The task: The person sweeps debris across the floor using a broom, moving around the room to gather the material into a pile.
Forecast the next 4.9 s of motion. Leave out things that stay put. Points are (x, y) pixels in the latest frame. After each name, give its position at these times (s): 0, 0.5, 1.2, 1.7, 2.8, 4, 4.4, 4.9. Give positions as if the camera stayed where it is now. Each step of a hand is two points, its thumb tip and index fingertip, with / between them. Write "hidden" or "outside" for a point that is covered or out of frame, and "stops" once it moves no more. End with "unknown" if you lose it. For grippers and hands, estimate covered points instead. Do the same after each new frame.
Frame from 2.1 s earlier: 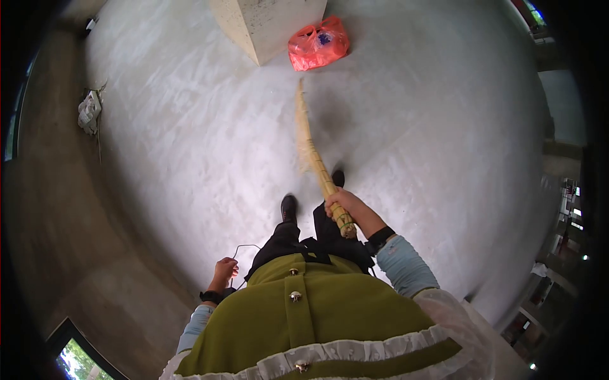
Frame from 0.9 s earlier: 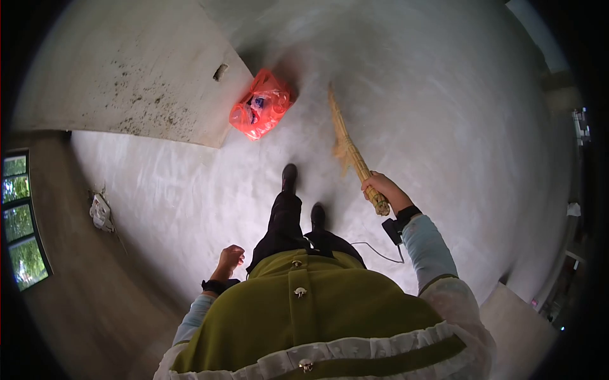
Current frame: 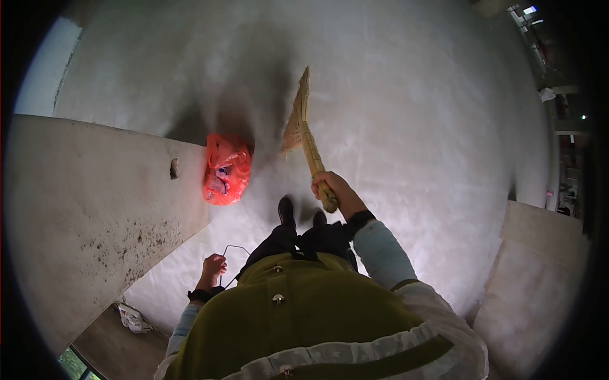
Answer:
straw broom: (305, 135) (374, 131) (389, 71) (324, 4) outside outside outside outside
left hand: (224, 259)/(226, 259) (241, 218)/(243, 220) (274, 139)/(275, 141) (258, 69)/(259, 72) (308, 62)/(310, 64) (196, 44)/(198, 45) (184, 18)/(186, 19) (164, 22)/(166, 23)
right hand: (317, 181)/(317, 185) (367, 147)/(370, 150) (387, 85)/(390, 90) (346, 25)/(347, 26) outside outside outside outside

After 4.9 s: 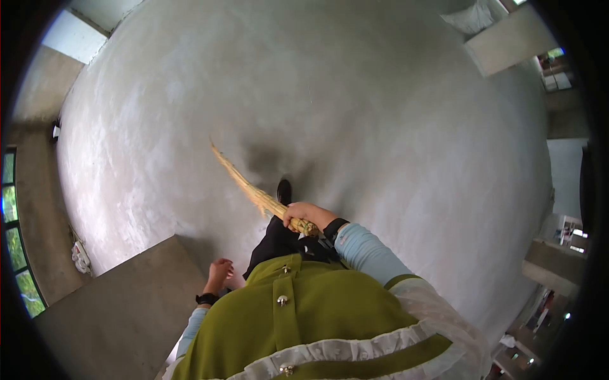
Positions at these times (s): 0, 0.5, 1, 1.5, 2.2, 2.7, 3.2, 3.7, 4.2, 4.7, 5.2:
straw broom: (261, 197) (335, 114) (342, 81) (295, 50) (324, 16) outside outside (391, 28) (450, 69) (464, 97) (495, 92)
left hand: (230, 264)/(232, 264) (212, 217)/(214, 218) (210, 144)/(212, 145) (209, 113)/(210, 115) (194, 44)/(195, 46) (224, 7)/(224, 9) outside outside outside (421, 17)/(420, 16) (421, 19)/(420, 19)
right hand: (287, 220)/(289, 222) (342, 172)/(343, 168) (338, 78)/(338, 81) (324, 69)/(325, 70) (306, 35)/(309, 38) outside outside (363, 15)/(364, 18) (428, 56)/(426, 56) (452, 81)/(451, 79) (482, 81)/(482, 82)

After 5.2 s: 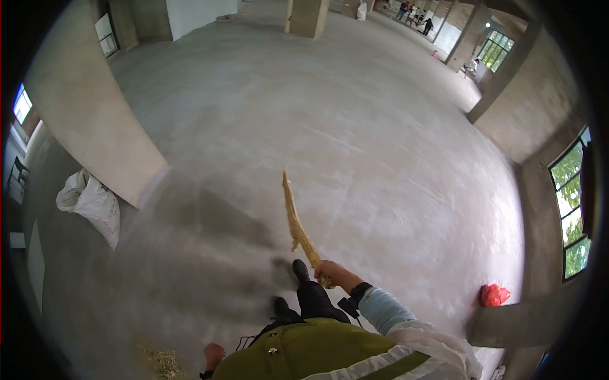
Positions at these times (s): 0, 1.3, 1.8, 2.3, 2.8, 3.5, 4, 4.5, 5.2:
straw broom: (300, 233) (183, 234) (160, 200) (126, 240) (108, 259) (111, 345) (140, 354) (181, 372) outside
left hand: (221, 352)/(221, 352) (200, 316)/(201, 314) (212, 332)/(212, 331) (169, 299)/(171, 297) (178, 309)/(179, 308) (172, 330)/(173, 328) (146, 294)/(147, 293) (181, 300)/(181, 299) (205, 301)/(206, 301)
right hand: (315, 272)/(317, 272) (214, 246)/(215, 244) (182, 203)/(181, 201) (143, 219)/(144, 221) (119, 252)/(120, 250) (94, 305)/(99, 310) (117, 333)/(118, 334) (140, 352)/(149, 356) outside

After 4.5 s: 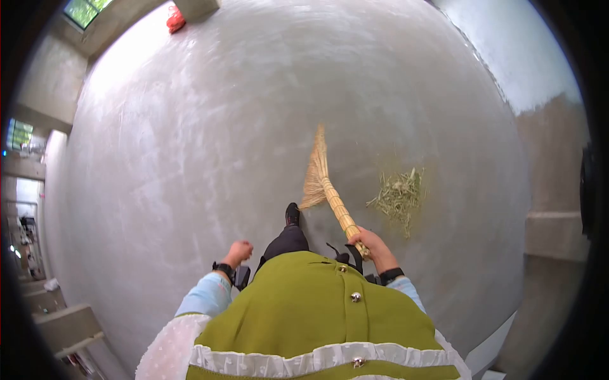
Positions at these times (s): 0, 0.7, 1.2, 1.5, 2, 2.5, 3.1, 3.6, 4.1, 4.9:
straw broom: (326, 186) (293, 103) (326, 80) (321, 71) (274, 56) (249, 46) (272, 18) outside outside outside
left hand: (251, 247)/(252, 248) (223, 226)/(223, 225) (247, 190)/(249, 190) (275, 194)/(277, 194) (229, 146)/(230, 146) (231, 104)/(232, 105) (247, 64)/(249, 65) (238, 61)/(239, 62) (209, 39)/(210, 40) outside/(235, 2)
right hand: (353, 242)/(351, 230) (316, 137)/(316, 133) (354, 92)/(355, 95) (355, 88)/(351, 88) (301, 58)/(301, 62) (277, 45)/(277, 49) (302, 21)/(299, 24) outside/(300, 2) outside/(239, 1) outside

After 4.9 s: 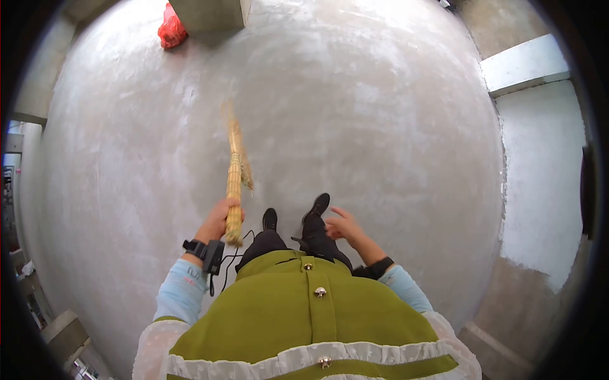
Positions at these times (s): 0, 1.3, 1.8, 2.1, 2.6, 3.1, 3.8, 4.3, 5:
straw broom: (235, 171) (368, 71) (378, 74) (403, 107) (430, 147) (455, 178) (477, 206) (472, 228) (469, 264)
left hand: (238, 201)/(239, 202) (355, 90)/(353, 88) (367, 88)/(364, 86) (387, 117)/(383, 116) (417, 152)/(413, 151) (445, 174)/(440, 172) (473, 197)/(470, 195) (473, 212)/(468, 212) (469, 255)/(465, 253)
right hand: (328, 221)/(330, 210) (410, 216)/(406, 221) (407, 216)/(403, 221) (409, 233)/(406, 235) (364, 288)/(371, 283) (390, 287)/(387, 287) (420, 283)/(411, 286) (430, 284)/(421, 287) (409, 319)/(402, 319)

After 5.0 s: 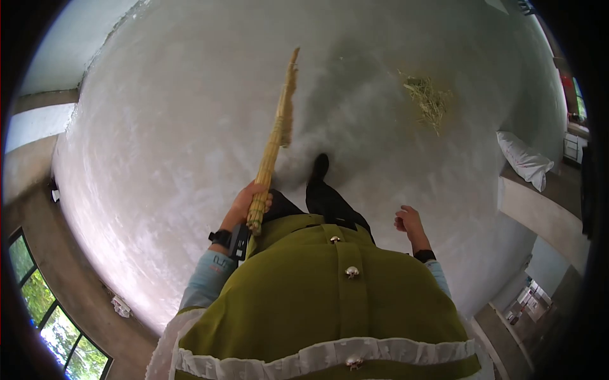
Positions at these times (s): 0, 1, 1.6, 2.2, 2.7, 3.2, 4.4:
straw broom: (277, 138) (201, 106) (168, 76) (198, 60) (269, 35) (297, 41) (276, 36)
left hand: (265, 184)/(267, 186) (215, 125)/(215, 128) (177, 90)/(178, 95) (203, 83)/(203, 86) (257, 66)/(257, 70) (282, 68)/(281, 73) (271, 63)/(272, 69)
right hand: (397, 215)/(399, 207) (403, 176)/(404, 172) (371, 112)/(375, 111) (377, 115)/(380, 115) (416, 115)/(416, 115) (423, 135)/(421, 135) (395, 98)/(395, 97)

